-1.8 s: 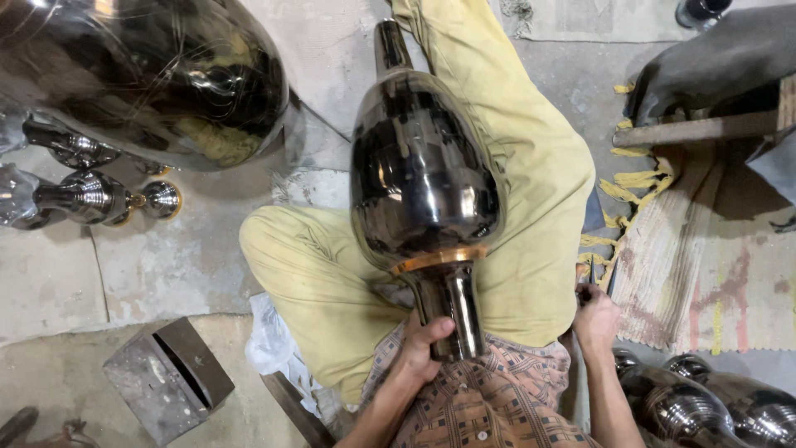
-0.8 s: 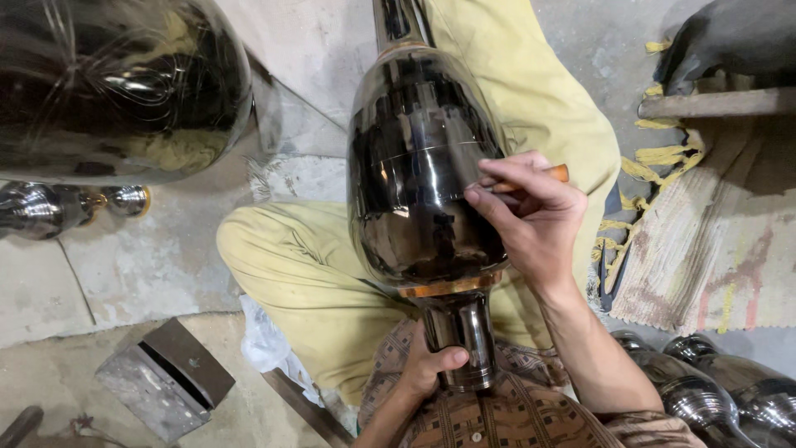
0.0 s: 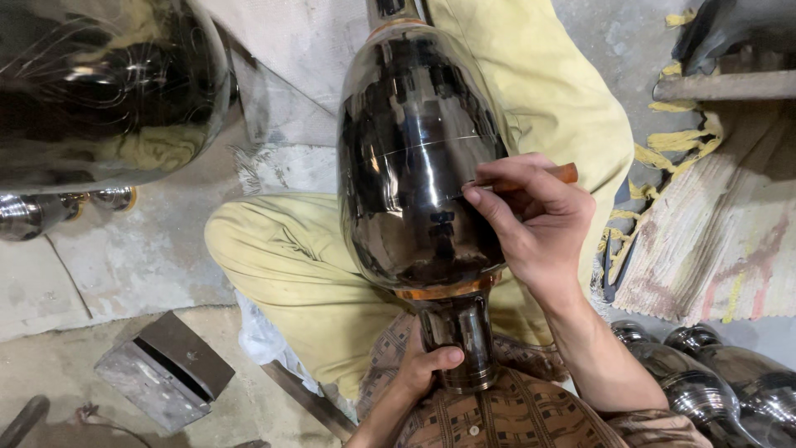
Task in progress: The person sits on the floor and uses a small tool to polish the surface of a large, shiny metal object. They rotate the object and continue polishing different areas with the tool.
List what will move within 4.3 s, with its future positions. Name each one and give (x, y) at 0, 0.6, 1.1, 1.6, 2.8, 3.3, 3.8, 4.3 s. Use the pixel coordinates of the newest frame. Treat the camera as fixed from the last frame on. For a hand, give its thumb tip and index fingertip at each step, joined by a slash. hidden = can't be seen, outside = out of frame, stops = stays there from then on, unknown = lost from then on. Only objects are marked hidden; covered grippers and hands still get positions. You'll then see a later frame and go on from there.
large shiny dark metal vase with copper band: (424, 178) (425, 178) (423, 177) (422, 175) (425, 169) stops
small hand tool with orange handle: (527, 180) (529, 186) (529, 184) (528, 189) (528, 204) (527, 211) (529, 216) (527, 224)
right hand: (474, 191)/(483, 167) (475, 196)/(479, 190) (474, 195)/(477, 191) (471, 199)/(477, 196) (477, 212)/(478, 214) (475, 218)/(479, 223) (482, 224)/(481, 229) (480, 233)/(481, 239)

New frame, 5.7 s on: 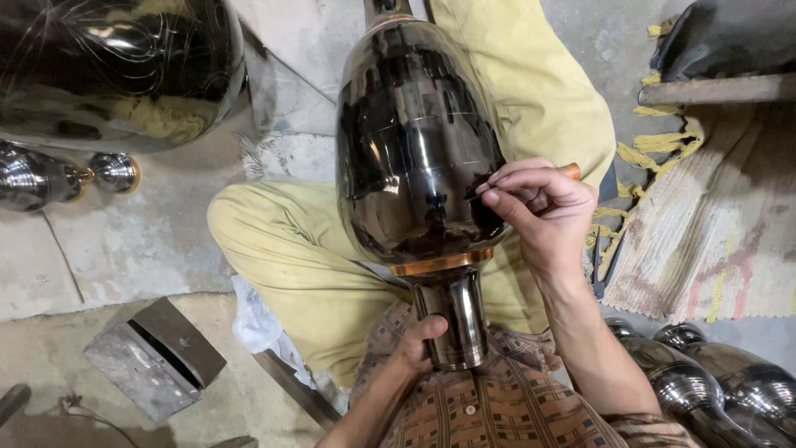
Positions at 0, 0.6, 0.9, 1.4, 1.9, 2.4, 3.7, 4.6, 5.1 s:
large shiny dark metal vase with copper band: (423, 165) (427, 170) (435, 176) (435, 172) (433, 173) (432, 174) (430, 166) stops
small hand tool with orange handle: (532, 180) (523, 161) (526, 158) (552, 160) (525, 165) (522, 169) stops
right hand: (489, 196)/(500, 187) (481, 177)/(492, 164) (478, 177)/(487, 167) (502, 173)/(514, 161) (473, 173)/(479, 166) (472, 177)/(477, 177) (469, 174)/(472, 175) (469, 179)/(472, 182) (469, 179)/(470, 183)

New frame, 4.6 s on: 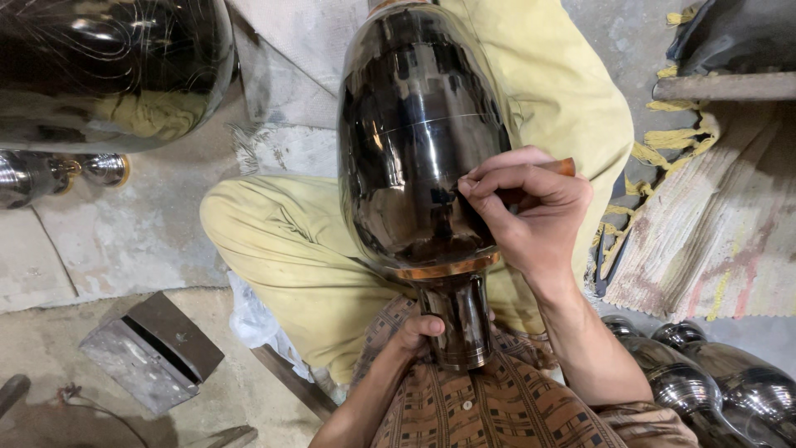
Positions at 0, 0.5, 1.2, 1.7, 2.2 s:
small hand tool with orange handle: (525, 174) (523, 177) (521, 188) (520, 200) (520, 214)
right hand: (470, 183)/(474, 187) (470, 183)/(472, 188) (470, 196)/(474, 203) (473, 204)/(477, 214) (477, 219)/(477, 227)

